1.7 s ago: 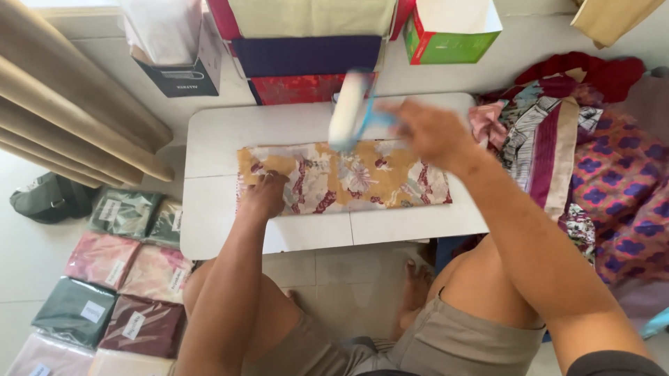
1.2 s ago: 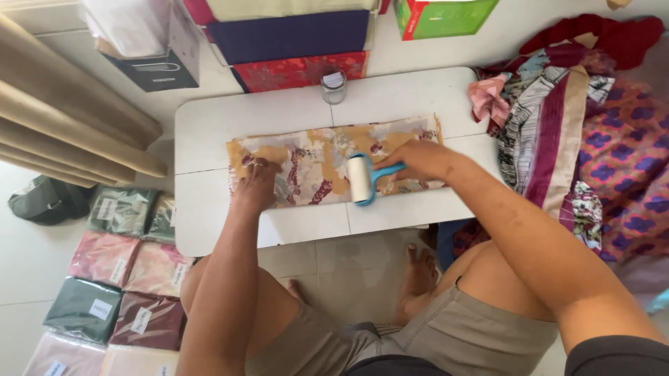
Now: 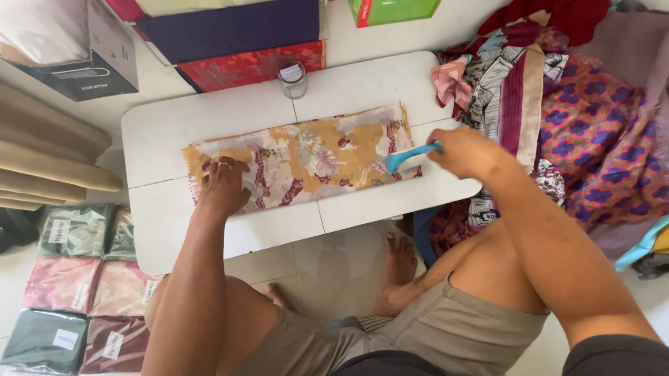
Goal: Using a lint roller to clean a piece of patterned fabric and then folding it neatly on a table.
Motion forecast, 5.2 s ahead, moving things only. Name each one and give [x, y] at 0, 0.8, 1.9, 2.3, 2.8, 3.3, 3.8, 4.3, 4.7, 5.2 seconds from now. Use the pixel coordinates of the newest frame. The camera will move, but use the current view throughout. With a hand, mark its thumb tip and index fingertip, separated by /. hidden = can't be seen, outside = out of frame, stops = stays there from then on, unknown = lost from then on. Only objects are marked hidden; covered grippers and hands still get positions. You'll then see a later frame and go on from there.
blue-handled lint roller: [406, 158] [389, 128] [328, 142] [339, 137] [385, 121] [397, 112] [277, 143] [218, 163] [186, 166] [282, 139]
left hand: [245, 190]/[246, 173] [250, 190]/[245, 167] [251, 196]/[245, 164] [250, 199]/[241, 161] [233, 181]/[231, 155] [218, 170]/[219, 156] [209, 174]/[208, 153] [179, 171]/[185, 146] [177, 170]/[185, 150] [210, 179]/[219, 167]
right hand: [431, 154]/[429, 145] [413, 123]/[416, 124] [350, 135]/[334, 131] [365, 129]/[347, 123] [410, 118]/[398, 108] [419, 106]/[406, 98] [299, 137]/[285, 130] [225, 153]/[223, 150] [201, 160]/[191, 153] [308, 134]/[295, 125]

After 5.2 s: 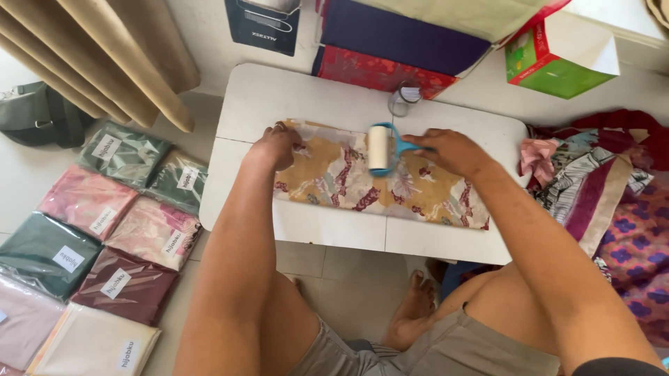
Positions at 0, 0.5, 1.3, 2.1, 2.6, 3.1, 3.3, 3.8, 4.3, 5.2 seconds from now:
blue-handled lint roller: [386, 147] [399, 180] [332, 158] [488, 192] [422, 208] [490, 219] [501, 222] [388, 203] [308, 183] [290, 183]
left hand: [290, 155]/[300, 147] [286, 151]/[299, 145] [290, 162]/[293, 151] [309, 181]/[294, 156] [319, 197]/[317, 181] [302, 222]/[299, 201] [299, 218]/[293, 200] [296, 176]/[293, 158] [297, 159]/[293, 142] [279, 151]/[286, 138]
right hand: [414, 153]/[403, 140] [421, 183]/[411, 169] [359, 166]/[346, 150] [514, 202]/[502, 186] [447, 213]/[430, 198] [517, 230]/[505, 212] [525, 234]/[515, 216] [410, 210]/[400, 195] [325, 187]/[324, 182] [306, 184]/[309, 179]

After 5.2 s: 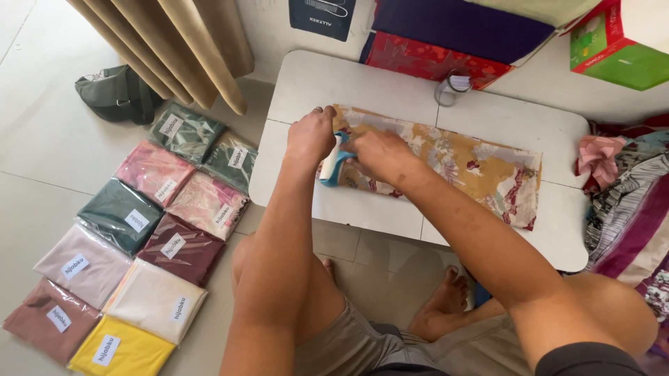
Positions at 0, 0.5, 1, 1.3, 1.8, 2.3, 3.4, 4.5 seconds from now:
blue-handled lint roller: [334, 159] [400, 171] [524, 199] [545, 202] [455, 156] [551, 171] [341, 120] [571, 181]
left hand: [324, 129]/[331, 117] [333, 172]/[337, 144] [329, 176]/[337, 146] [344, 164]/[343, 144] [356, 159]/[369, 121] [354, 149]/[368, 121] [331, 106]/[342, 85] [347, 152]/[348, 114]
right hand: [350, 160]/[352, 156] [431, 184]/[418, 167] [560, 213]/[548, 194] [589, 217]/[570, 197] [487, 162]/[476, 147] [590, 183]/[579, 166] [362, 117]/[352, 107] [605, 195]/[599, 179]

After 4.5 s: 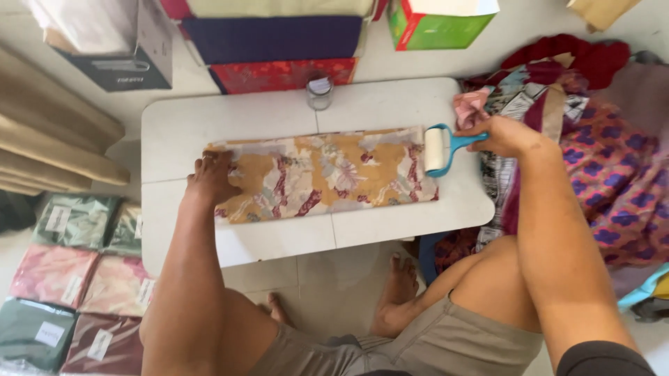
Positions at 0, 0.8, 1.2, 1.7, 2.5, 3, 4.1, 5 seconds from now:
blue-handled lint roller: [444, 147] outside [463, 26] [463, 26] [463, 26] [463, 26] outside [391, 187]
mustard floral patterned fabric: [323, 173] [323, 173] [323, 173] [343, 186] [334, 119] [331, 172] [332, 190] [332, 190]
left hand: [239, 192]/[228, 156] [267, 173]/[269, 144] [258, 165]/[271, 140] [256, 172]/[262, 154] [198, 153]/[207, 141] [245, 228]/[243, 218] [253, 196]/[260, 177] [254, 234]/[256, 188]
right hand: [468, 152]/[460, 139] [506, 24]/outside [463, 23]/outside [406, 155]/[397, 138] [452, 125]/[447, 113] [411, 202]/[420, 193] [487, 7]/outside [424, 186]/[403, 179]

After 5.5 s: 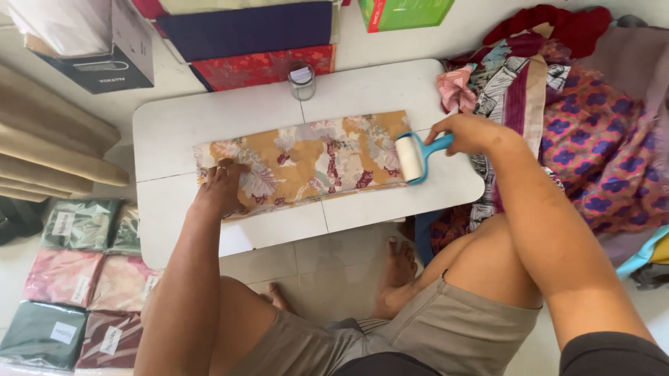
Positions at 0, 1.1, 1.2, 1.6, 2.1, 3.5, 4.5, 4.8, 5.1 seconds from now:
blue-handled lint roller: [417, 156] [393, 123] [395, 135] [326, 130] [381, 131] [394, 141] [312, 156] [377, 151] [419, 149]
left hand: [245, 214]/[244, 169] [238, 200]/[241, 176] [238, 198]/[241, 176] [236, 208]/[237, 173] [235, 209]/[238, 175] [231, 209]/[234, 173] [236, 212]/[236, 174] stops
right hand: [452, 155]/[431, 146] [412, 131]/[416, 117] [413, 130]/[418, 122] [355, 128]/[346, 113] [405, 126]/[393, 119] [417, 134]/[426, 134] [337, 157]/[329, 145] [403, 154]/[389, 142] [441, 151]/[431, 136]

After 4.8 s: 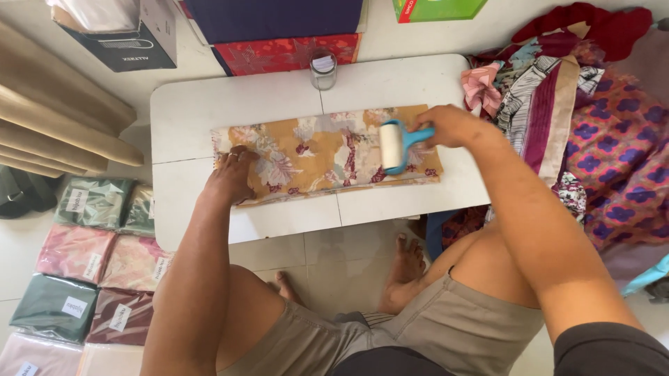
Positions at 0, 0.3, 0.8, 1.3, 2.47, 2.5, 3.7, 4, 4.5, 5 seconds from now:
blue-handled lint roller: [399, 144] [442, 144] [363, 170] [435, 159] [256, 173] [252, 174] [279, 142] [211, 142] [224, 142] [271, 138]
left hand: [253, 198]/[255, 160] [251, 198]/[254, 160] [251, 197]/[253, 158] [247, 197]/[250, 163] [206, 168]/[211, 155] [206, 168]/[212, 155] [187, 168]/[199, 153] [179, 147]/[179, 123] [189, 164]/[194, 149] [225, 199]/[229, 186]
right hand: [425, 149]/[412, 136] [465, 148]/[455, 132] [390, 172]/[375, 161] [465, 164]/[454, 149] [268, 173]/[259, 164] [269, 172]/[260, 164] [299, 142]/[291, 132] [233, 141]/[225, 131] [244, 135]/[234, 129] [306, 136]/[282, 125]

